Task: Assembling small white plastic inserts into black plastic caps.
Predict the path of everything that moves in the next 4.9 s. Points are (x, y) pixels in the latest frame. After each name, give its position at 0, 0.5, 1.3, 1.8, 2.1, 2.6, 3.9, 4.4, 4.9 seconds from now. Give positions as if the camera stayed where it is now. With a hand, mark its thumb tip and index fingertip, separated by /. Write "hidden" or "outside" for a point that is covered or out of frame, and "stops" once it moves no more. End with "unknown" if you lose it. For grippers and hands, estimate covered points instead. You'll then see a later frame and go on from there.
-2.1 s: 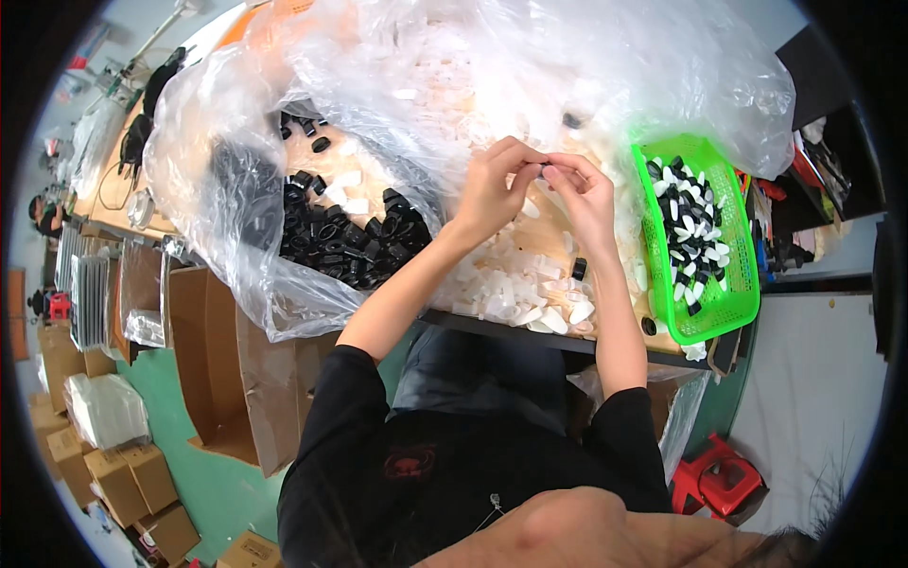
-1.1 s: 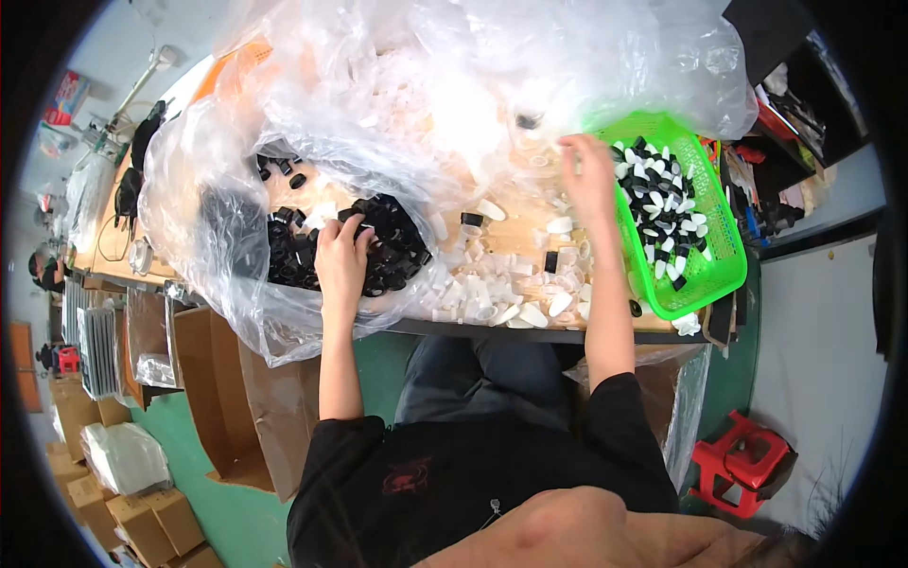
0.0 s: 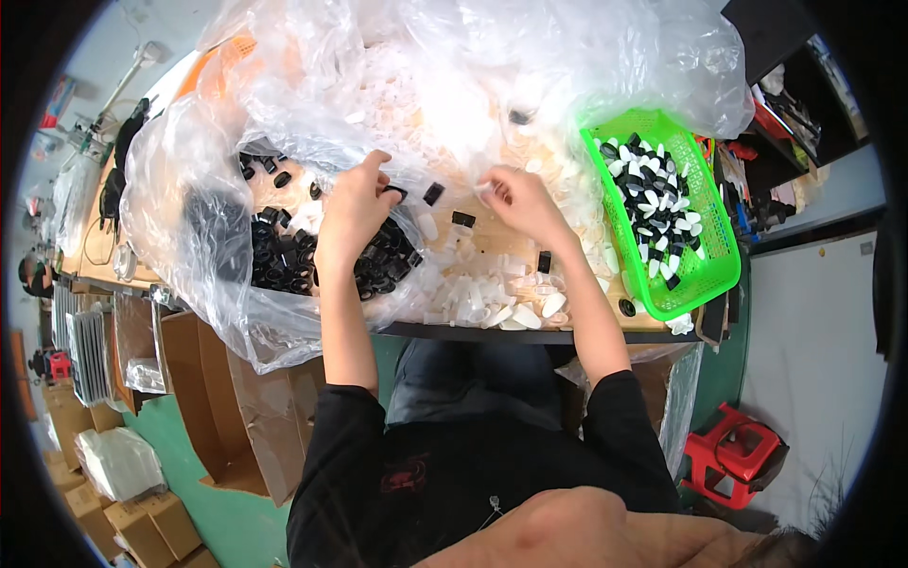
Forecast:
black plastic cap: (396, 193) (486, 171) (482, 165) (497, 160) (496, 160) (497, 156) (458, 151) (456, 149) (463, 156)
white plastic insert: (484, 189) (501, 158) (493, 164) (507, 159) hidden hidden hidden hidden hidden
left hand: (392, 191)/(393, 161) (480, 183)/(486, 158) (477, 178)/(481, 152) (471, 169)/(468, 146) (470, 167)/(470, 163) (468, 165)/(473, 171) (463, 162)/(455, 143) (459, 161)/(452, 142) (465, 167)/(460, 146)
right hand: (488, 198)/(484, 181) (506, 166)/(511, 154) (489, 176)/(497, 166) (493, 174)/(515, 155) (493, 178)/(503, 160) (497, 171)/(498, 159) (542, 162)/(540, 157) (490, 229)/(485, 229) (475, 246)/(465, 244)

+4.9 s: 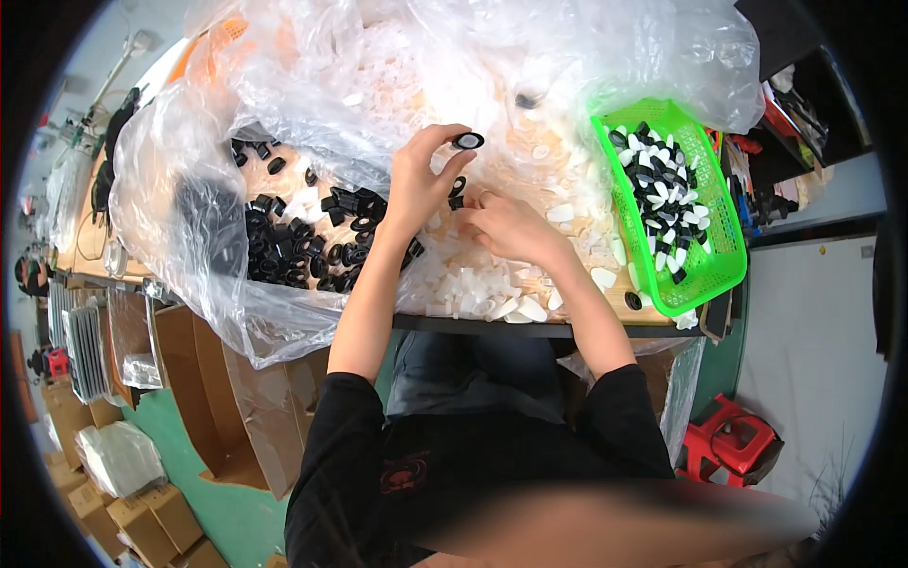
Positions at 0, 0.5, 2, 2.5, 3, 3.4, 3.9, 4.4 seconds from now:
black plastic cap: (467, 141) (476, 147) (477, 156) (484, 152) (515, 139) hidden hidden hidden
black plastic cap: (458, 186) (458, 186) hidden hidden hidden (447, 158) (450, 149) (452, 143)
left hand: (469, 153)/(464, 131) (474, 159)/(474, 135) (486, 167)/(484, 146) (482, 160)/(485, 147) (480, 164)/(471, 145) (449, 164)/(452, 139) (449, 157)/(450, 141) (448, 149)/(452, 133)
right hand: (478, 235)/(468, 232) (506, 163)/(500, 153) (499, 165)/(494, 158) (494, 160)/(492, 147) (525, 143)/(526, 132) (604, 135)/(603, 124) (494, 214)/(496, 212) (437, 221)/(428, 213)

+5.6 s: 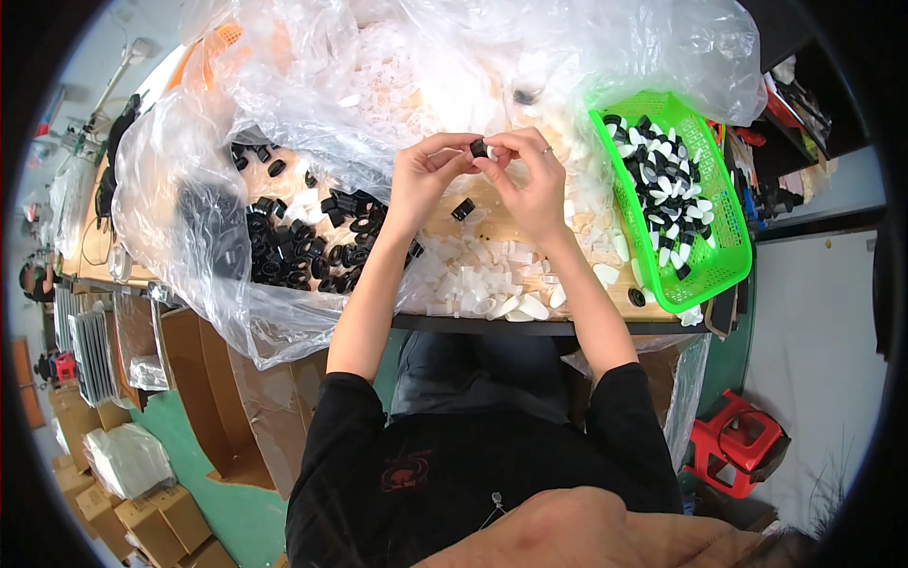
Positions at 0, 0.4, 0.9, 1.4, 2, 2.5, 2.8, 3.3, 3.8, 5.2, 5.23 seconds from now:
left hand: (469, 154)/(478, 140) (469, 157)/(476, 140) (471, 156)/(476, 134) (468, 153)/(474, 133) (472, 156)/(474, 148) (471, 155)/(466, 160) (461, 144)/(473, 150) (475, 155)/(476, 164) (482, 162)/(484, 152) (474, 158)/(475, 133) (475, 159)/(476, 133)
right hand: (481, 161)/(490, 141) (492, 153)/(498, 137) (493, 156)/(496, 141) (479, 158)/(493, 131) (488, 155)/(497, 141) (497, 148)/(493, 141) (498, 153)/(492, 146) (495, 151)/(491, 146) (487, 162)/(484, 154) (521, 155)/(522, 143) (518, 155)/(519, 144)

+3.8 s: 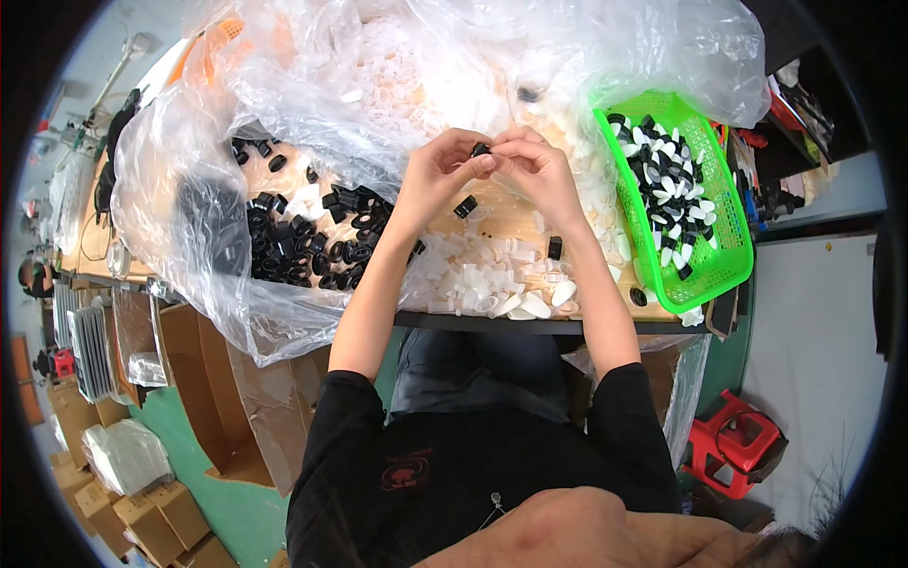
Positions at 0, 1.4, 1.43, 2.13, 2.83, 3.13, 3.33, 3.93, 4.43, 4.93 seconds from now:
white plastic insert: hidden hidden hidden hidden (564, 206) (555, 204) (497, 204) stops
left hand: (486, 159)/(488, 149) (478, 155)/(480, 129) (479, 156)/(480, 130) (481, 159)/(481, 132) (479, 153)/(477, 127) (482, 154)/(483, 129) (480, 151)/(481, 127) (485, 163)/(489, 136) (481, 151)/(488, 138) (470, 148)/(479, 142)
right hand: (491, 159)/(488, 151) (525, 153)/(527, 141) (522, 152)/(524, 141) (505, 156)/(499, 148) (589, 166)/(583, 154) (570, 222)/(560, 206) (541, 217)/(530, 198) (516, 157)/(503, 141) (494, 151)/(489, 136) (507, 143)/(510, 135)

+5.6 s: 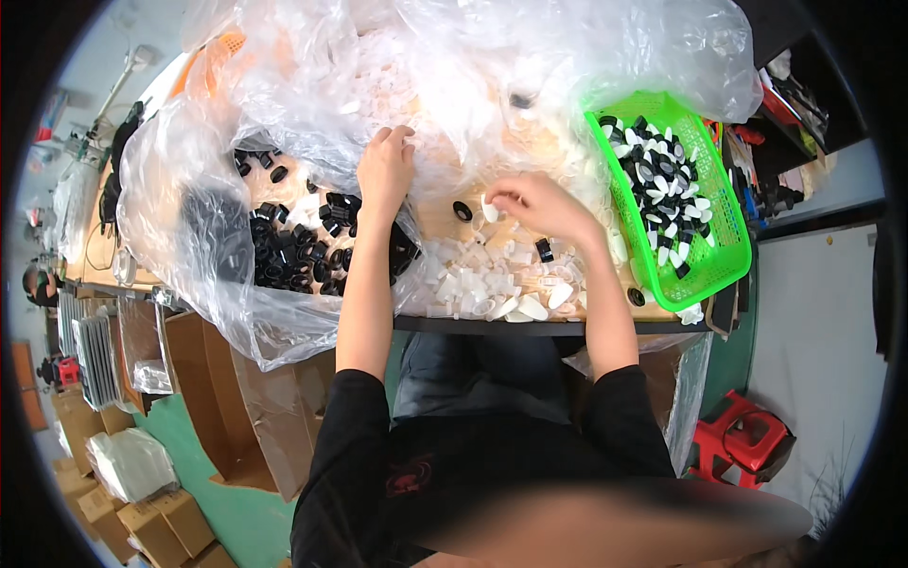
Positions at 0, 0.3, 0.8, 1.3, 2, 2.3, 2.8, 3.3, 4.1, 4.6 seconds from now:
black plastic cap: (463, 212) (463, 212) (471, 165) (471, 157) (482, 149) (486, 149) (487, 148) (477, 158) (474, 151) (485, 166)
white plastic insert: (490, 209) (490, 210) (502, 140) (484, 153) (492, 149) hidden hidden hidden hidden hidden
left hand: (409, 148)/(408, 134) (426, 165)/(434, 154) (472, 179)/(474, 164) (476, 175)/(477, 145) (463, 161)/(461, 137) (469, 164)/(469, 157) (467, 161)/(464, 166) (476, 164)/(477, 159) (464, 161)/(470, 139) (474, 176)/(484, 155)
right hand: (498, 197)/(493, 190) (493, 203)/(496, 197) (510, 149)/(515, 143) (489, 166)/(499, 157) (486, 166)/(496, 152) (491, 162)/(492, 150) (493, 159)/(489, 151) (489, 162)/(483, 160) (515, 181)/(512, 173) (509, 169)/(508, 163)

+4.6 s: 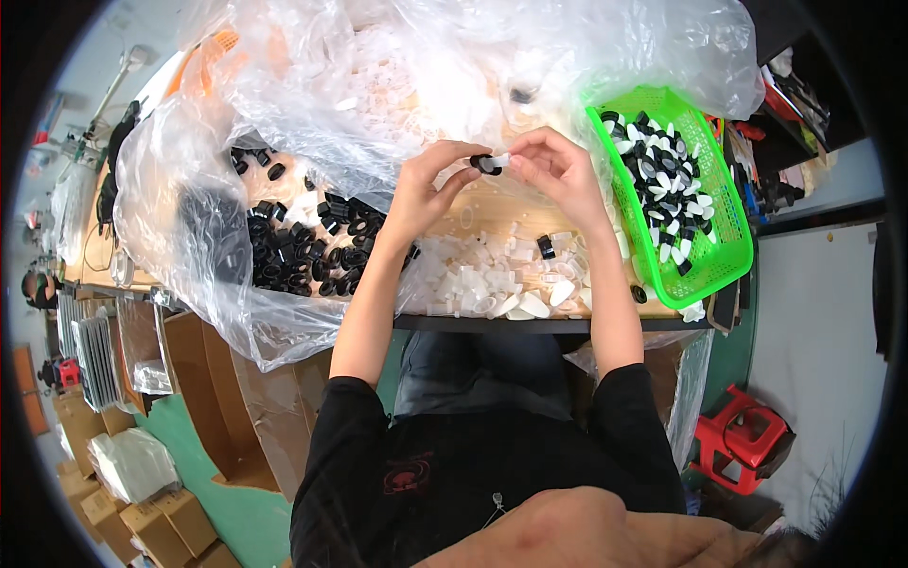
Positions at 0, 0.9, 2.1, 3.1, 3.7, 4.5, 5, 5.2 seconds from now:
black plastic cap: (485, 163) (480, 157) (436, 127) (457, 153) hidden hidden hidden hidden
black plastic cap: hidden hidden hidden hidden hidden (370, 234) (420, 197) (441, 151)
left hand: (473, 174)/(484, 152) (471, 168)/(478, 144) (431, 142)/(432, 116) (450, 150)/(458, 141) (414, 132)/(409, 115) (380, 231)/(376, 219) (406, 205)/(405, 201) (425, 159)/(428, 156)
right hand: (510, 166)/(508, 160) (498, 167)/(490, 158) (481, 128)/(473, 117) (462, 146)/(462, 144) (581, 108)/(584, 93) (496, 181)/(492, 181) (517, 209)/(517, 205) (512, 207)/(509, 204)

